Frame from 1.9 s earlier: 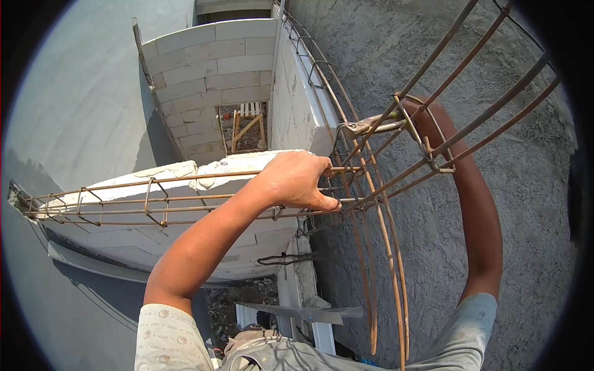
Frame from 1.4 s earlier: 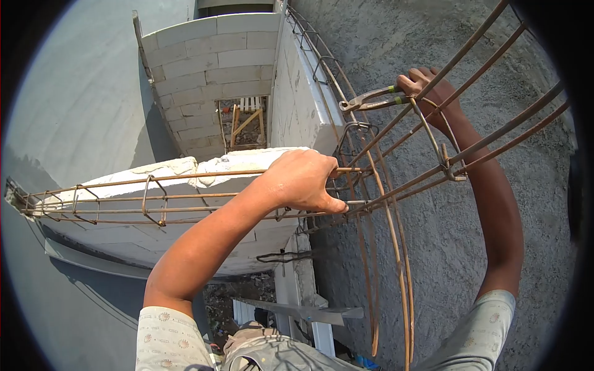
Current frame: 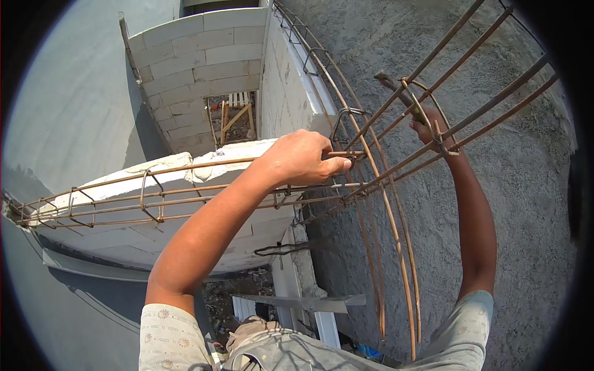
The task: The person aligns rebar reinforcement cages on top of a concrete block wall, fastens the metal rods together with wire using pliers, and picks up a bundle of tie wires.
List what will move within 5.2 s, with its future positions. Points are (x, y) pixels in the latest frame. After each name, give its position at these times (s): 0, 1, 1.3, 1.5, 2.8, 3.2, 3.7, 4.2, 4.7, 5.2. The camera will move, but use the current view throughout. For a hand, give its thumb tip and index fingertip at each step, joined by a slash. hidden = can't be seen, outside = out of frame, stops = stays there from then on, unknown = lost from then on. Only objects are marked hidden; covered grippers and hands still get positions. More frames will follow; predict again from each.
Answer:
steel pincer pliers with green-banded handles: (407, 100) (372, 147) (363, 159) (362, 170) (356, 170) (390, 168) (359, 149) (351, 142) (395, 154) (377, 140)
left hand: (348, 168)/(321, 160) (341, 120)/(336, 122) (339, 119)/(336, 123) (340, 120)/(337, 123) (341, 117)/(337, 119) (340, 118)/(340, 119) (347, 120)/(340, 117) (343, 117)/(336, 115) (344, 116)/(336, 114) (345, 117)/(342, 117)
right hand: (414, 124)/(413, 118) (362, 176)/(365, 175) (351, 171)/(351, 168) (351, 167)/(351, 163) (359, 174)/(362, 169) (400, 184)/(401, 174) (374, 144)/(372, 135) (372, 148)/(372, 139) (397, 168)/(402, 167) (374, 151)/(375, 153)

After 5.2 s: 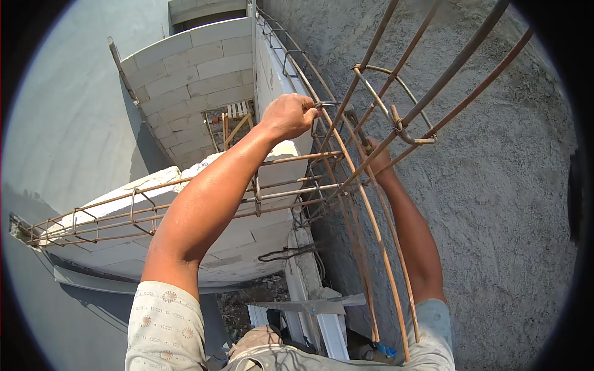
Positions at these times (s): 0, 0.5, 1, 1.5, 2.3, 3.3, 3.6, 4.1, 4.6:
steel pincer pliers with green-banded handles: (359, 133) (361, 139) (392, 132) (362, 132) (376, 143) (342, 162) (343, 158) (345, 150) (348, 142)
left hand: (317, 113)/(316, 114) (315, 110)/(312, 111) (314, 110)/(310, 110) (316, 105)/(311, 104) (314, 105)/(312, 108) (316, 108)/(311, 104) stops
right hand: (356, 144)/(360, 146) (353, 142)/(353, 142) (366, 137)/(362, 143) (346, 136)/(349, 139) (360, 156)/(362, 162) (342, 166)/(342, 163) (339, 166)/(339, 163) (360, 176)/(363, 168) (368, 137)/(364, 128)

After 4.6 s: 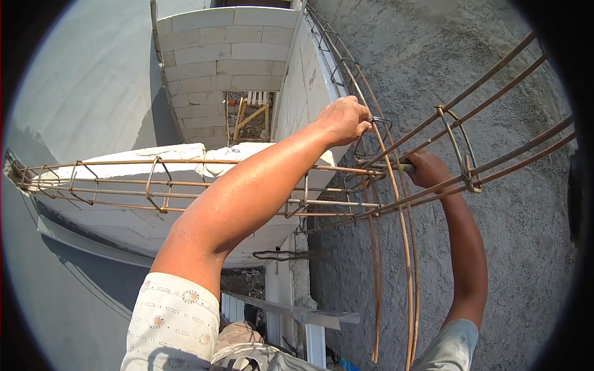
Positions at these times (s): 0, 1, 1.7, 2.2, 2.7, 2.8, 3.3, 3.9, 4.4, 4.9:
steel pincer pliers with green-banded handles: (385, 167) (374, 157) (403, 173) (387, 191) (374, 211) (373, 212) (385, 194) (383, 170) (385, 192) (365, 218)
left hand: (370, 126)/(365, 120) (372, 123)/(362, 117) (362, 130)/(356, 128) (364, 129)/(359, 127) (363, 152)/(352, 146) (364, 156)/(351, 147) (362, 139)/(352, 129) (359, 128)/(357, 129) (361, 125)/(358, 124) (364, 127)/(359, 124)
right hand: (405, 169)/(404, 159) (393, 167)/(395, 160) (421, 185)/(421, 181) (395, 208)/(396, 199) (369, 222)/(371, 215) (369, 225)/(371, 216) (401, 202)/(403, 197) (392, 182)/(398, 179) (377, 204)/(379, 207) (361, 219)/(357, 221)

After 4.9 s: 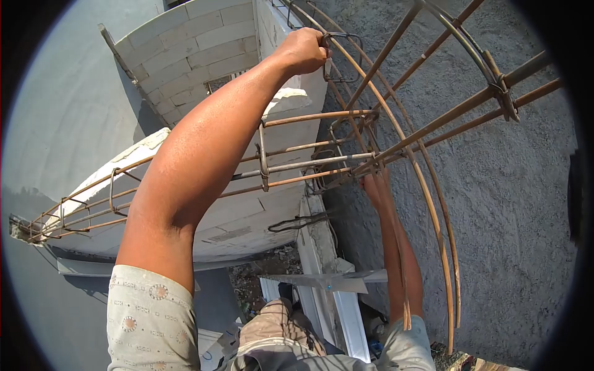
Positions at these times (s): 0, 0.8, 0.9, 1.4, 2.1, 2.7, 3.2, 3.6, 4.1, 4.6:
steel pincer pliers with green-banded handles: (369, 158) (372, 155) (376, 138) (407, 148) (386, 125) (389, 138) (387, 138) (366, 104) (376, 116) (368, 115)
rebar cage with long protruding rod ends: (343, 56) (360, 92) (360, 90) (346, 60) (343, 54) (341, 51) stops
right hand: (364, 160)/(361, 163) (366, 160)/(364, 166) (368, 146)/(366, 153) (388, 154)/(386, 155) (367, 119)/(369, 122) (364, 111)/(358, 116) (346, 102)/(346, 110) (342, 101)/(342, 106) (335, 100)/(337, 108) (341, 98)/(346, 103)

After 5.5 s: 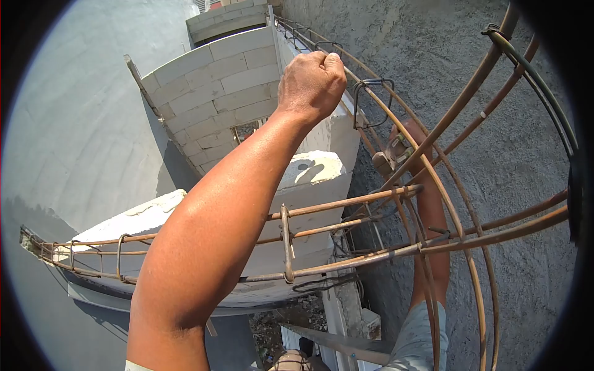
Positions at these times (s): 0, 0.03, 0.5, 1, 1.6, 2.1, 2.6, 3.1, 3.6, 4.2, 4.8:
steel pincer pliers with green-banded handles: (394, 150) (375, 132) (390, 151) (382, 120) (393, 139) (420, 156) (406, 261) (369, 289) (353, 311) (345, 316) (328, 334)
rebar cage with long protruding rod ends: (373, 100) (372, 101) (371, 98) (364, 91) (362, 91) (365, 94) (376, 104) (355, 84) stops
rebar cage with rectangular stirrups: (133, 257) (133, 257) (133, 257) (133, 257) (133, 257) (133, 257) (133, 257) (152, 250) (153, 231) (156, 199) (157, 189)
left hand: (335, 57)/(332, 76) (334, 57)/(332, 76) (325, 52)/(325, 68) (318, 40)/(319, 58) (335, 45)/(330, 63) (344, 63)/(339, 71) (384, 68)/(378, 62) (360, 225)/(377, 169) (337, 186)/(358, 137) (316, 140)/(341, 105) (308, 132)/(321, 115)
right hand: (395, 134)/(396, 128) (395, 133)/(395, 128) (396, 121)/(398, 118) (390, 114)/(393, 108) (398, 146)/(399, 145) (407, 175)/(404, 176) (388, 257)/(381, 264) (340, 304)/(339, 306) (331, 332)/(333, 332) (330, 336)/(332, 335) (320, 360)/(326, 351)

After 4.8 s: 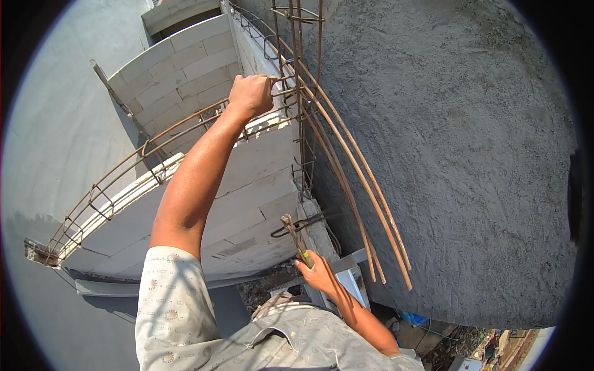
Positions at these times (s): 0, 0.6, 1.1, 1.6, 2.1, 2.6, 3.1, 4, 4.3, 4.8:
steel pincer pliers with green-banded handles: (298, 241) (306, 269) (491, 248) (475, 152) (343, 74) (327, 84) (335, 80) (380, 110) (395, 106) (402, 104)
left hand: (262, 100)/(269, 89) (287, 96)/(279, 83) (289, 92)/(279, 85) (290, 90)/(281, 86) (284, 96)/(275, 85) (273, 93)/(269, 91) (272, 95)/(270, 94) (301, 106)/(294, 103) (302, 105)/(301, 103) (299, 109)/(300, 111)
right hand: (297, 263)/(300, 258) (303, 311)/(299, 290) (458, 282)/(459, 250) (446, 171)/(450, 151) (358, 89)/(355, 73) (338, 82)/(332, 72) (344, 96)/(347, 91) (364, 149)/(366, 152) (378, 146)/(379, 145) (384, 142)/(384, 139)

